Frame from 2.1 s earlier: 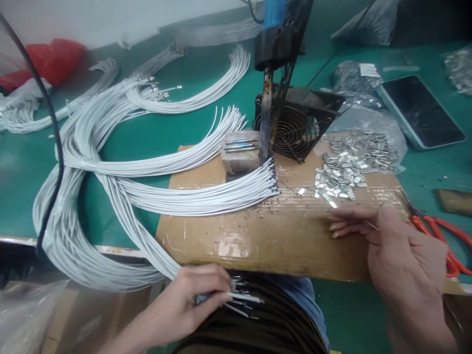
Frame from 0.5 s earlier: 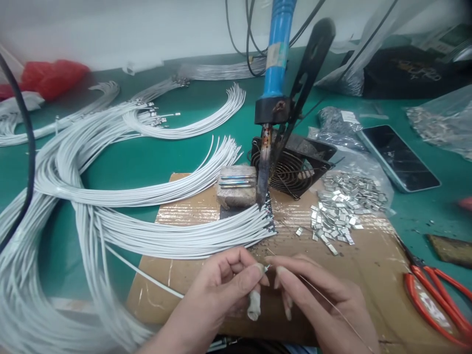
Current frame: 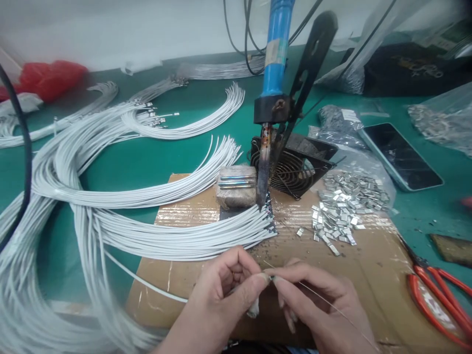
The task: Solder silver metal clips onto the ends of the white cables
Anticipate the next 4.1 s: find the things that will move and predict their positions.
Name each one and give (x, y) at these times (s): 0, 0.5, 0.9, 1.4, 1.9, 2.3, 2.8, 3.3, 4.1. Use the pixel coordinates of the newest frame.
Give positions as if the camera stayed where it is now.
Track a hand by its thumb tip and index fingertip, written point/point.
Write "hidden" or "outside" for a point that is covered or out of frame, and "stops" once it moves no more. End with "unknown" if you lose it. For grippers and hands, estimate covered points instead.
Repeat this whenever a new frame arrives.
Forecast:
single white cable: (167, 293) (165, 300) (175, 285) (171, 291) (164, 287) (167, 289) (156, 296) (158, 293) (161, 287)
thin solder wire: (327, 301) (332, 301) (323, 302) (330, 291) (321, 294) (314, 297) (360, 277) (359, 279) (322, 278)
silver metal clip: (300, 232) (300, 232) (300, 232) (300, 232) (300, 232) (300, 232) (300, 232) (301, 242) (264, 258)
left hand: (278, 266)/(257, 288) (273, 269)/(259, 290) (278, 257)/(258, 285) (281, 259)/(258, 283) (269, 251)/(255, 265) (267, 261)/(258, 272) (249, 242)/(240, 257) (259, 250)/(250, 261) (265, 256)/(255, 269)
right hand: (268, 277)/(265, 282) (272, 281)/(269, 296) (268, 265)/(267, 283) (269, 267)/(275, 289) unknown

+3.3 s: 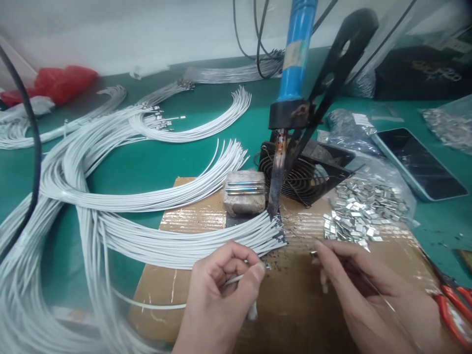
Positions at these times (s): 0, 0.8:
thin solder wire: (383, 300) (344, 300)
silver metal clip: (313, 254) (277, 270)
left hand: (270, 263)/(261, 275) (278, 270)/(267, 284)
right hand: (319, 251)/(313, 252) (280, 261)/(277, 268)

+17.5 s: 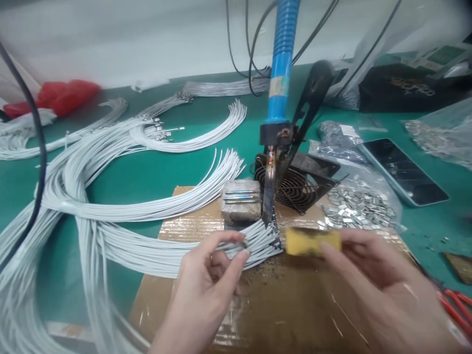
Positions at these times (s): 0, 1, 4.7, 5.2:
single white cable: hidden hidden (182, 300) (140, 325)
thin solder wire: (347, 317) (341, 294) hidden hidden
yellow sponge: (313, 242) (264, 241) outside outside
red-handled scissors: (454, 307) (454, 307) (454, 307) (366, 330)
left hand: (249, 247)/(243, 239) (254, 243)/(255, 242) (289, 339)/outside (256, 292)/(261, 315)
right hand: (307, 246)/(321, 240) (277, 243)/(280, 242) unknown

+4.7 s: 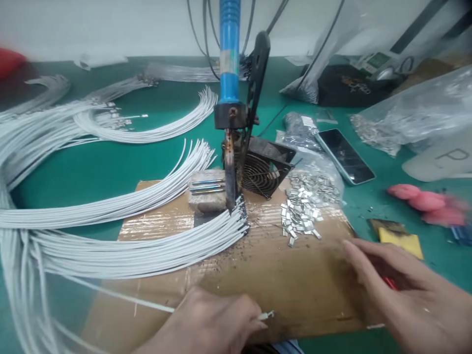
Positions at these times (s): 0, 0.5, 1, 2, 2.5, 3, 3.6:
single white cable: (144, 302) (84, 342) (76, 343) outside (64, 342) (65, 342) (61, 344)
thin solder wire: hidden hidden (300, 342) (292, 331) (288, 326) (292, 334) (300, 325)
red-handled scissors: (389, 283) (321, 301) (264, 317) (258, 308) (256, 304) (252, 310) (263, 301)
left hand: (252, 313)/(248, 348) (218, 279)/(225, 299) (208, 288)/(217, 307) (199, 296)/(209, 319) (200, 287)/(209, 310) (202, 292)/(213, 312) (201, 292)/(208, 318)

